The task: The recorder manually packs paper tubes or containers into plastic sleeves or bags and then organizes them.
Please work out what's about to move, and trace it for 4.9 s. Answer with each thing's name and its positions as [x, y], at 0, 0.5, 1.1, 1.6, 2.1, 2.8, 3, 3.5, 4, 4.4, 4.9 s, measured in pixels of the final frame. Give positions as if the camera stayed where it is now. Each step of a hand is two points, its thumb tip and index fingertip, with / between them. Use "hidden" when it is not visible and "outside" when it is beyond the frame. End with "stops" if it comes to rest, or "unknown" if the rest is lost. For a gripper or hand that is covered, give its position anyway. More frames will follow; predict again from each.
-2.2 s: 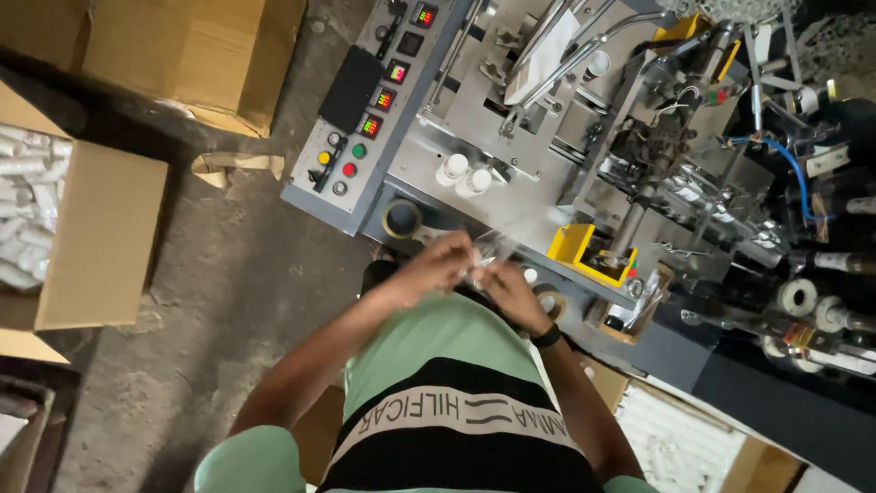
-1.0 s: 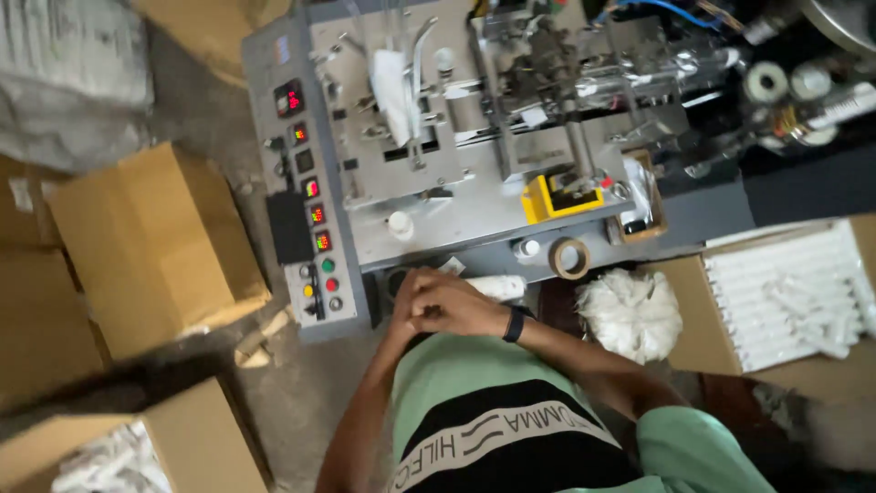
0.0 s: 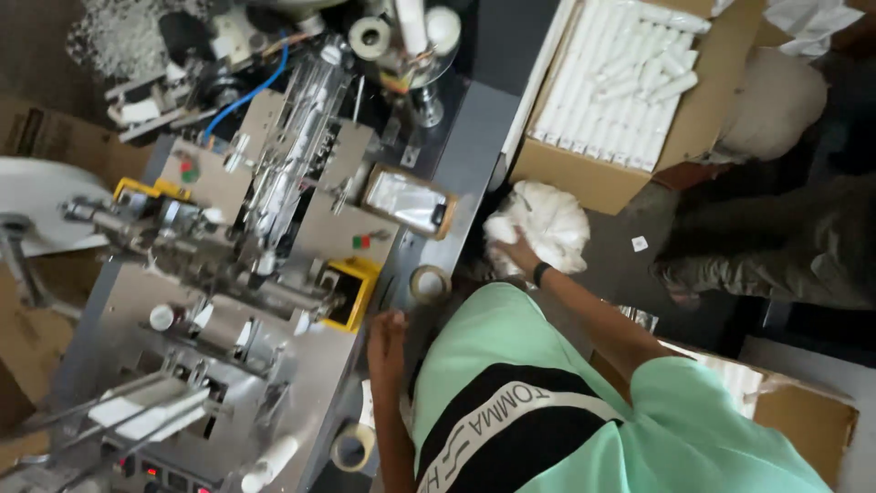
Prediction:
white paper cup stack: [411, 25] [411, 25] [412, 32] [375, 216] [341, 386] [358, 390] [297, 474] [256, 445] [236, 466] [230, 484] [230, 484]
short white paper cup stack: hidden hidden hidden hidden hidden hidden hidden [306, 481] [303, 471] [291, 475] [283, 490]
left hand: [394, 314]/[391, 306] [421, 321]/[413, 310] [408, 338]/[397, 327] [366, 352]/[351, 333] [322, 409]/[331, 381] [346, 453]/[346, 444] [307, 473]/[319, 447] [303, 465]/[311, 453] [299, 461]/[308, 447] [280, 470]/[294, 446] [282, 485]/[290, 455]
right hand: [491, 240]/[501, 222] [572, 103]/[589, 89] [425, 61]/[412, 20] [429, 155]/[384, 114] [363, 383]/[346, 365] [372, 397]/[361, 381] [314, 469]/[288, 447] [275, 433]/[255, 409] [255, 446]/[235, 430] [280, 449]/[274, 429] [245, 475]/[235, 453]

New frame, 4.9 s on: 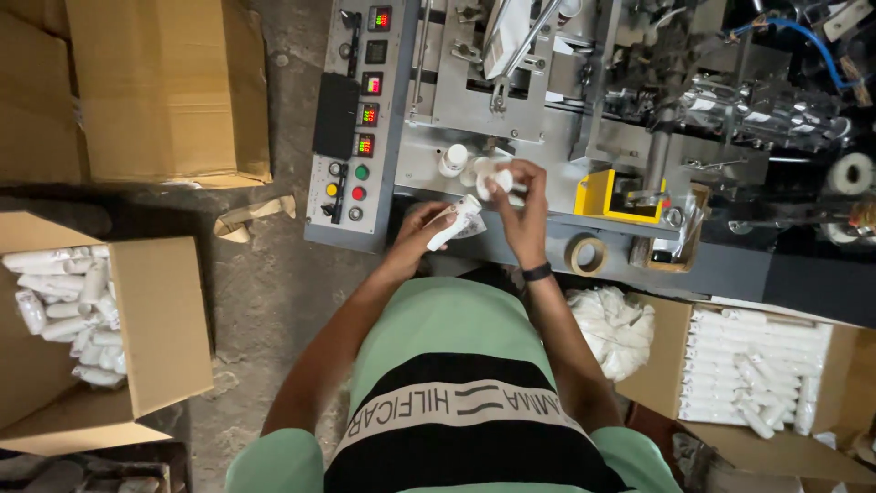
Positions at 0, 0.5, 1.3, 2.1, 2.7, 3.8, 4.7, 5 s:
short white paper cup stack: [454, 223] [437, 224] [420, 178] [441, 210] [523, 233] [513, 232] stops
clear plastic sleeve: hidden hidden hidden hidden hidden [651, 215] [647, 232] [593, 199]
left hand: [450, 219]/[456, 210] [435, 215]/[435, 210] [427, 176]/[417, 173] [447, 206]/[440, 199] [477, 238]/[465, 192] [551, 235]/[546, 214] [660, 218]/[645, 213] [568, 231]/[565, 229]
right hand: [490, 185]/[508, 166] [476, 182]/[496, 158] [476, 172]/[493, 139] [503, 170]/[519, 150] [518, 234]/[530, 217] [648, 226]/[652, 225] [651, 245]/[661, 237] [635, 214]/[646, 198]

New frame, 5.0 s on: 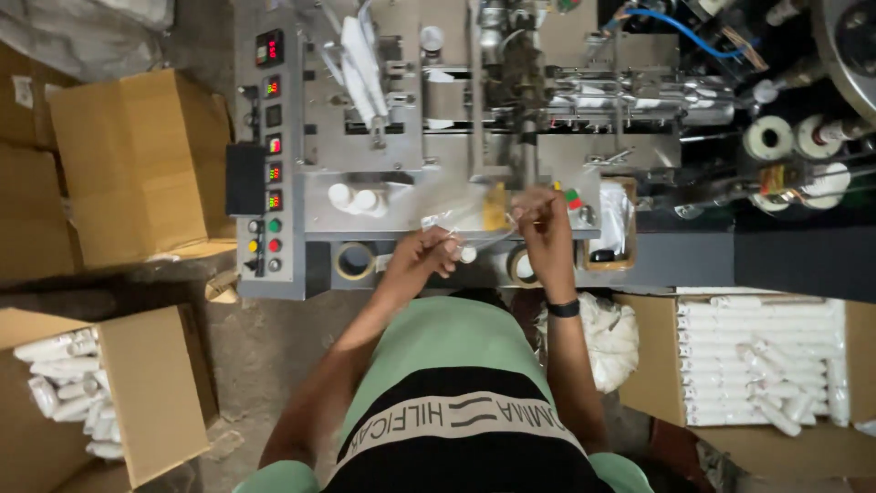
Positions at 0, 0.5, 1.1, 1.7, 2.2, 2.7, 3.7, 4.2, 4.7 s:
white paper cup stack: [370, 203] [370, 203] [352, 200] [394, 248] [430, 288] [551, 282] hidden hidden hidden
white paper cup stack: hidden hidden hidden hidden hidden [772, 170] [772, 170] [822, 213] [686, 241]
clear plastic sleeve: [472, 212] [377, 249] [350, 206] [376, 275] [438, 281] [572, 284] hidden hidden hidden
left hand: [452, 247]/[455, 245] [368, 255]/[366, 259] [350, 245]/[345, 229] [377, 278]/[377, 259] [437, 252]/[433, 232] [561, 250]/[551, 258] [580, 301]/[576, 301] [536, 314]/[522, 298] [559, 301]/[543, 286]
right hand: [517, 219]/[524, 202] [391, 265]/[393, 266] [366, 222]/[365, 206] [369, 296]/[375, 288] [454, 251]/[455, 235] [585, 264]/[591, 239] [794, 331]/[811, 345] [798, 222]/[832, 198] unknown

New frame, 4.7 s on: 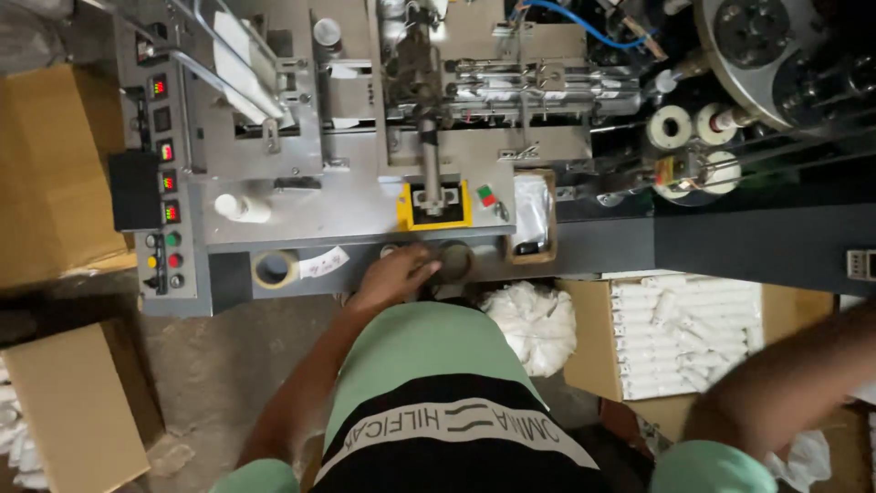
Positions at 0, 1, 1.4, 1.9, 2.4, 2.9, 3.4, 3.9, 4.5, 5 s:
white paper cup stack: [580, 202] [386, 262] [318, 250] [322, 194] [284, 198] [284, 198] [284, 195] [284, 195] [285, 189] [279, 198]
left hand: [433, 269]/[424, 256] [318, 298]/[314, 296] [286, 255]/[313, 261] [281, 239]/[293, 236] [278, 231]/[296, 232] [275, 229]/[279, 217] [296, 238]/[282, 215] [278, 237]/[305, 237] [273, 222]/[263, 180] [290, 232]/[305, 225]

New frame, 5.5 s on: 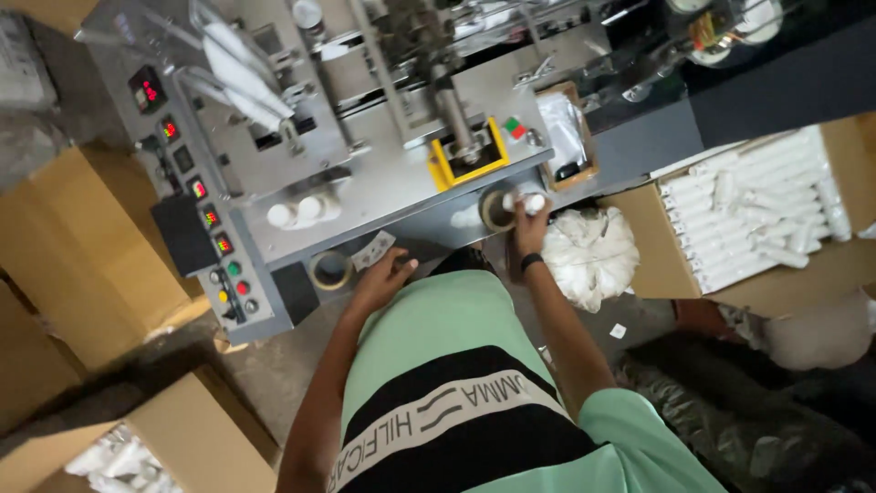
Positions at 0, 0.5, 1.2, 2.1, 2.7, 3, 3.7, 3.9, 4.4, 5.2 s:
clear plastic sleeve: hidden hidden [536, 106] [543, 161] [452, 199] [424, 220] [385, 205] [388, 219] [410, 197] [384, 263]
left hand: [415, 265]/[406, 253] [461, 249]/[446, 238] [483, 237]/[467, 227] [557, 173]/[539, 137] [459, 204]/[452, 192] [431, 224]/[426, 211] [376, 219]/[366, 204] [399, 241]/[383, 216] [372, 234]/[375, 235] [382, 261]/[381, 264]
right hand: [515, 199]/[528, 191] [546, 178]/[552, 167] [530, 120]/[536, 109] [547, 148]/[558, 141] [459, 186]/[461, 180] [422, 200]/[429, 200] [407, 181]/[405, 177] [405, 229]/[396, 224] [449, 159]/[447, 144] [384, 276]/[393, 273]

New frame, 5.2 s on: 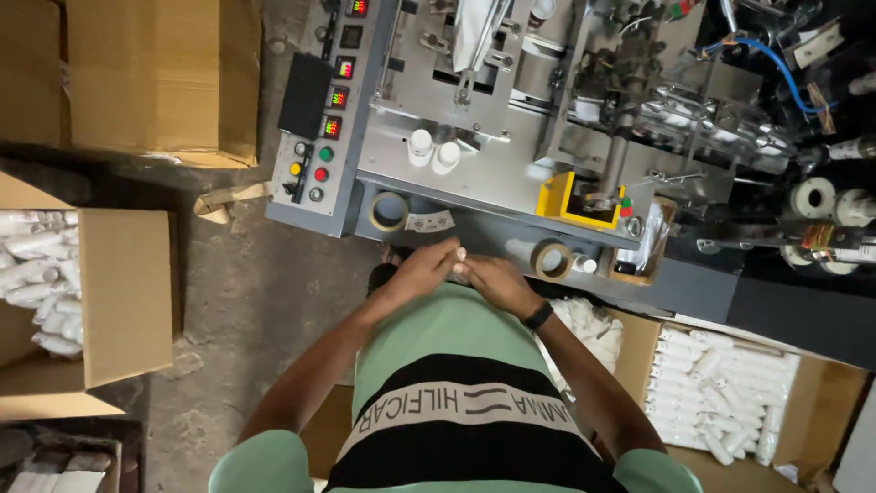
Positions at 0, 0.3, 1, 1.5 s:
white paper cup stack: [446, 157] [446, 157] [464, 214] [494, 254]
clear plastic sleeve: [461, 257] [451, 228] [464, 215] [508, 245]
left hand: [461, 254]/[456, 256] [453, 249]/[450, 235] [443, 240]/[448, 218] [501, 227]/[504, 215]
right hand: [458, 268]/[461, 270] [464, 252]/[464, 239] [465, 232]/[463, 227] [549, 219]/[550, 214]

